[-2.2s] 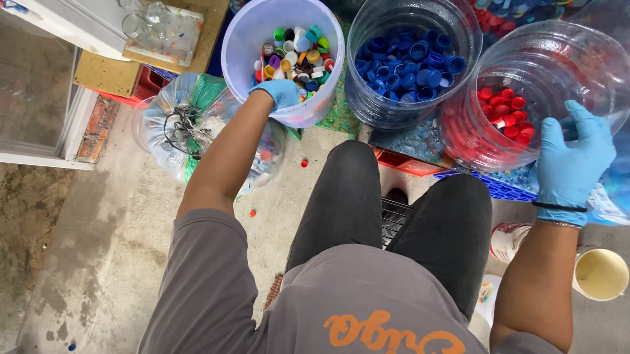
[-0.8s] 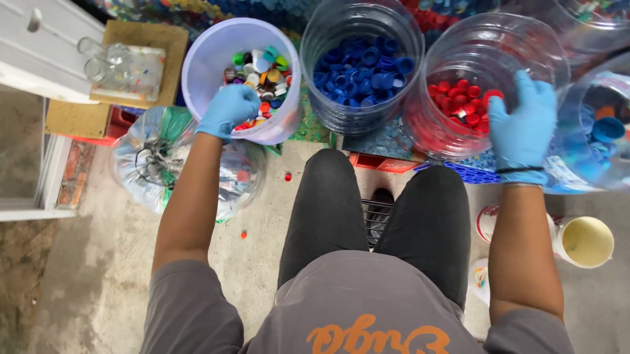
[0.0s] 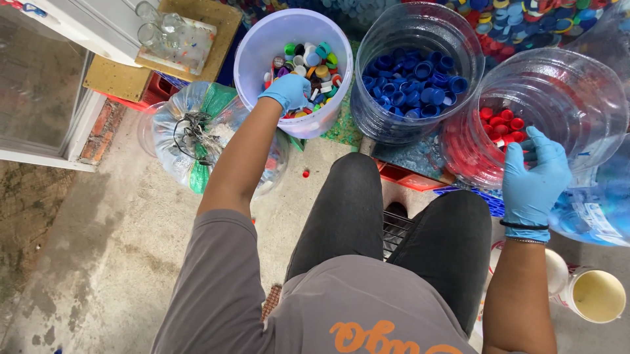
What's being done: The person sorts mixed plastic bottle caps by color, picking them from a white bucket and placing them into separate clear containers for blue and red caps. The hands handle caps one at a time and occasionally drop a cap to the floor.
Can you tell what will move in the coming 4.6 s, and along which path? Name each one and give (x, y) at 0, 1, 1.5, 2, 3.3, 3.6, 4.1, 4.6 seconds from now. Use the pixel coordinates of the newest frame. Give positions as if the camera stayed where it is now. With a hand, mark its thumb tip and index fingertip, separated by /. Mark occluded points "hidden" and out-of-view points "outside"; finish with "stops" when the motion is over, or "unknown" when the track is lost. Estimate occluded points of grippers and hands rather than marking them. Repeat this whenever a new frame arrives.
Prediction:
left hand: (307, 106)/(307, 99) (358, 93)/(372, 62) (280, 96)/(279, 91) (313, 110)/(314, 114) (415, 100)/(425, 106) (339, 72)/(345, 64) (288, 77)/(293, 63) (304, 76)/(302, 74)
right hand: (517, 142)/(529, 127) (351, 100)/(356, 79) unknown

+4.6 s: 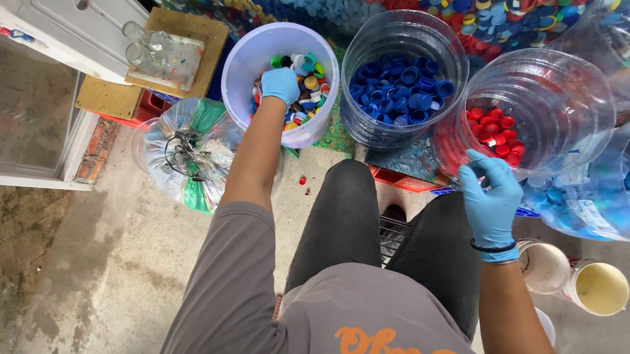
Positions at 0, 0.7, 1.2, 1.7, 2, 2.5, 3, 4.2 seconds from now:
left hand: (292, 86)/(290, 84) (357, 133)/(366, 127) (306, 92)/(311, 85) (309, 119)/(304, 118) (323, 117)/(330, 110) (280, 111)/(279, 106) (295, 122)/(291, 109) (329, 123)/(322, 118)
right hand: (467, 166)/(470, 151) (349, 150)/(357, 110) unknown

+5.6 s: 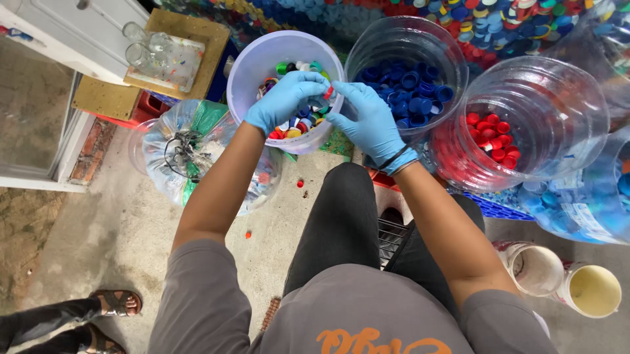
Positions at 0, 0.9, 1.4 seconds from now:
left hand: (329, 89)/(333, 88) (319, 127)/(324, 124) (328, 116)/(316, 107)
right hand: (328, 114)/(333, 83) (547, 128)/(570, 109) (502, 151)/(512, 135)

